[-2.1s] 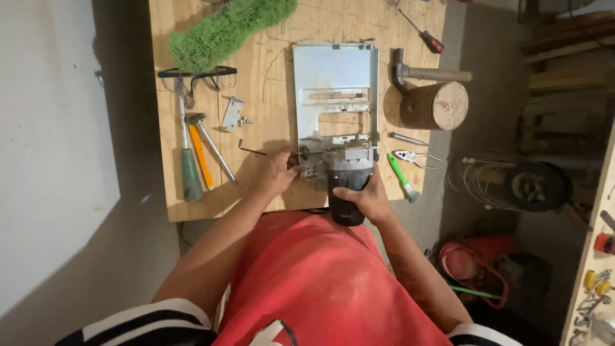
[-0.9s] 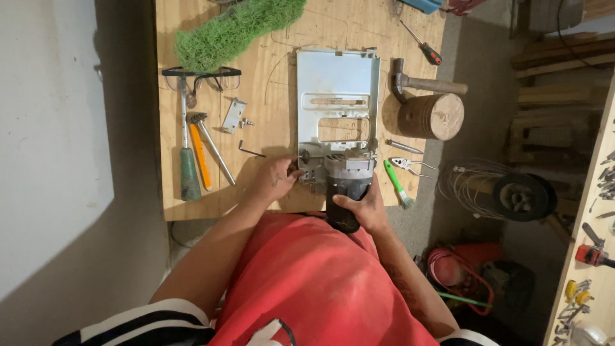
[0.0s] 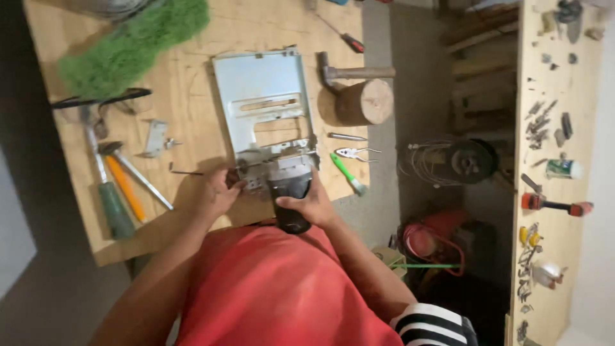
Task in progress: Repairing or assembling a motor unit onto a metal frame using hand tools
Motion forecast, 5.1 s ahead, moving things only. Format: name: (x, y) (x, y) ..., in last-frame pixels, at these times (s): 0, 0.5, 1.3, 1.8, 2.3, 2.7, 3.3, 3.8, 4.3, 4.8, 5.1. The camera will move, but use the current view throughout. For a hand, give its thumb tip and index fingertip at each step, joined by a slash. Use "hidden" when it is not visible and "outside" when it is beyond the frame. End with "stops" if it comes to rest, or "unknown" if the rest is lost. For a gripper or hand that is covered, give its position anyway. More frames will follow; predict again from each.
left hand: (250, 178)/(242, 174) (241, 181)/(234, 175) (245, 182)/(234, 174) (242, 178)/(235, 170) (244, 180)/(235, 171) (243, 181)/(235, 174) (244, 182)/(234, 173) (243, 168)/(230, 157) (239, 170)/(227, 166) (291, 194)/(283, 191) (302, 188)/(279, 180)
right hand: (272, 202)/(299, 162) (272, 202)/(300, 160) (265, 200)/(292, 162) (269, 201)/(295, 163) (270, 201)/(297, 162) (270, 201)/(294, 161) (274, 197)/(293, 161) (288, 194)/(299, 163) (294, 190)/(298, 155) (306, 202)/(298, 187) (309, 200)/(302, 186)

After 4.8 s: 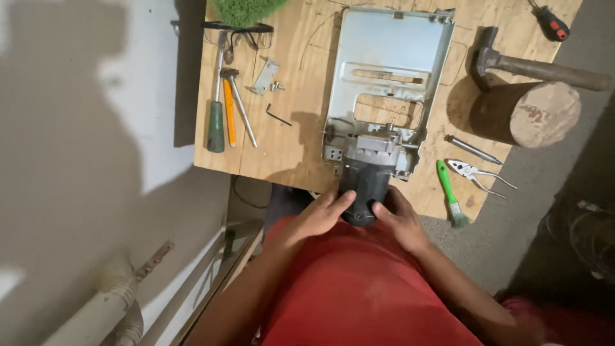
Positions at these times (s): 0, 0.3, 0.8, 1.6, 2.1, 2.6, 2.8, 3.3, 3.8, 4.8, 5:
U-shaped metal bracket: (264, 77) (264, 77) (264, 77) (264, 77) (318, 173) (307, 184) (301, 188) (304, 188) (306, 167) stops
left hand: (357, 186)/(356, 179) (366, 185)/(355, 167) (334, 217)/(336, 189) (256, 98)/(264, 93) (308, 191)/(309, 189) (297, 205)/(300, 204) (302, 187)/(308, 175) (298, 187)/(310, 184) (311, 170)/(321, 166) (314, 181)/(325, 181) (305, 182)/(316, 176)
right hand: (373, 203)/(377, 183) (380, 202)/(384, 185) (382, 200)/(399, 190) (351, 250)/(357, 247) (307, 192)/(305, 182) (306, 194)/(306, 185) (306, 196)/(307, 186) (311, 201)/(313, 189) (312, 178)/(312, 180) (305, 186)/(322, 187) (303, 188)/(320, 189)

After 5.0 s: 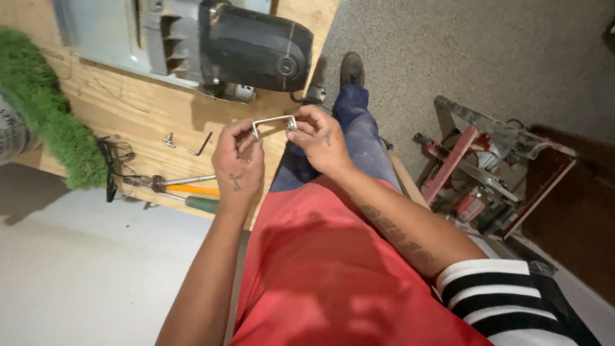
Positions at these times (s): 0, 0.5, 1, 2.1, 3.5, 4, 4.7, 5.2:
U-shaped metal bracket: (274, 120) (278, 129) (276, 128) (279, 115) (264, 94) (268, 93) (257, 90) (264, 87)
left hand: (257, 140)/(249, 127) (262, 150)/(249, 140) (259, 151)/(251, 146) (281, 123)/(286, 120) (275, 99)/(274, 104) (256, 108)/(258, 119) (235, 110)/(236, 126) (240, 112)/(241, 125)
right hand: (287, 135)/(292, 113) (289, 137)/(289, 114) (288, 137)/(292, 119) (274, 125)/(280, 103) (273, 108)/(275, 85) (285, 100)/(284, 120) (263, 94)/(276, 103) (269, 90)/(282, 108)

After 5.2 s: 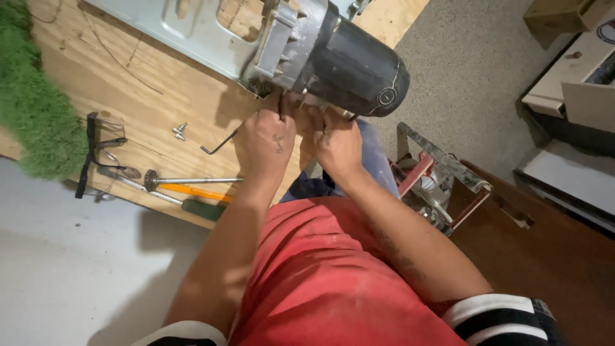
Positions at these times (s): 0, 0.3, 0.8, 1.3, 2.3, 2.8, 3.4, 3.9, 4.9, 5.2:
steel rod with black knob: (198, 181) (198, 181) (198, 181) (198, 181) (198, 181) (198, 181) (191, 189) (212, 195) (255, 120) (214, 108)
left hand: (279, 121)/(275, 135) (280, 122)/(271, 132) (274, 120)/(270, 130) (213, 149)/(212, 145) (170, 138)/(163, 131) (167, 150)/(166, 146) (157, 188)/(156, 169) (175, 189)/(175, 177) (201, 108)/(184, 96) (156, 108)/(132, 103)
right hand: (311, 104)/(317, 124) (313, 115)/(317, 124) (314, 115)/(317, 126) (310, 130)/(316, 126) (308, 137)/(319, 142) (309, 136)/(319, 144) (292, 152)/(299, 148) (260, 196)/(255, 175) (321, 144)/(327, 120) (311, 137)/(318, 127)

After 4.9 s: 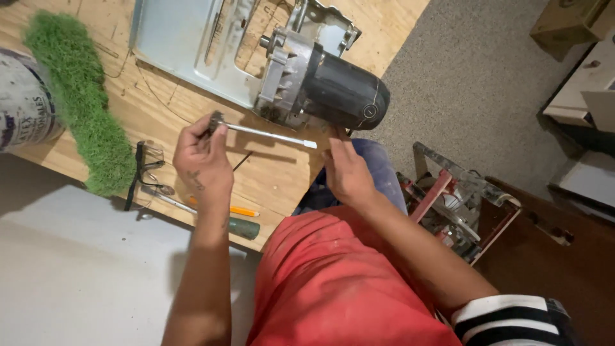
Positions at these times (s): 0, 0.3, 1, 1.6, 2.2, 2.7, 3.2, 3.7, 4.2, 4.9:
steel rod with black knob: (265, 134) (237, 126) (263, 116) (308, 116) (293, 109) (257, 95) (243, 96) (231, 119) (243, 147) (316, 148)
left hand: (223, 127)/(210, 119) (189, 129)/(172, 125) (221, 117)/(208, 117) (262, 106)/(251, 99) (260, 112)/(253, 94) (224, 87)/(219, 84) (213, 94)/(202, 86) (196, 120)/(187, 117) (200, 138)/(188, 136) (278, 122)/(268, 116)
right hand: (326, 155)/(329, 133) (317, 149)/(323, 140) (330, 147)/(330, 145) (336, 136)/(342, 109) (339, 141)/(339, 131) (341, 145)/(337, 134) (329, 145)/(337, 136) (321, 145)/(327, 133) (332, 143)/(338, 146) (339, 148)/(343, 141)

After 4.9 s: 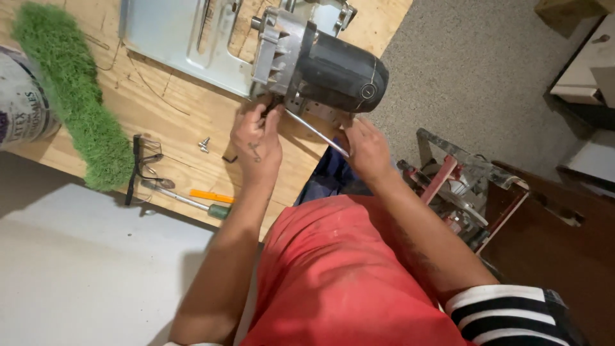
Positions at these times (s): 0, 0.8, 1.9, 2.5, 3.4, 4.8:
steel rod with black knob: (309, 128) (310, 120) (296, 129) (294, 145) (315, 127) (297, 137)
left hand: (274, 109)/(263, 104) (281, 111)/(274, 104) (259, 114)/(251, 113) (255, 132)/(249, 128) (276, 114)/(263, 112) (268, 134)/(258, 130)
right hand: (338, 134)/(342, 127) (334, 143)/(335, 134) (330, 137)/(336, 135) (316, 126)/(319, 105) (332, 137)/(337, 126) (322, 148)/(320, 142)

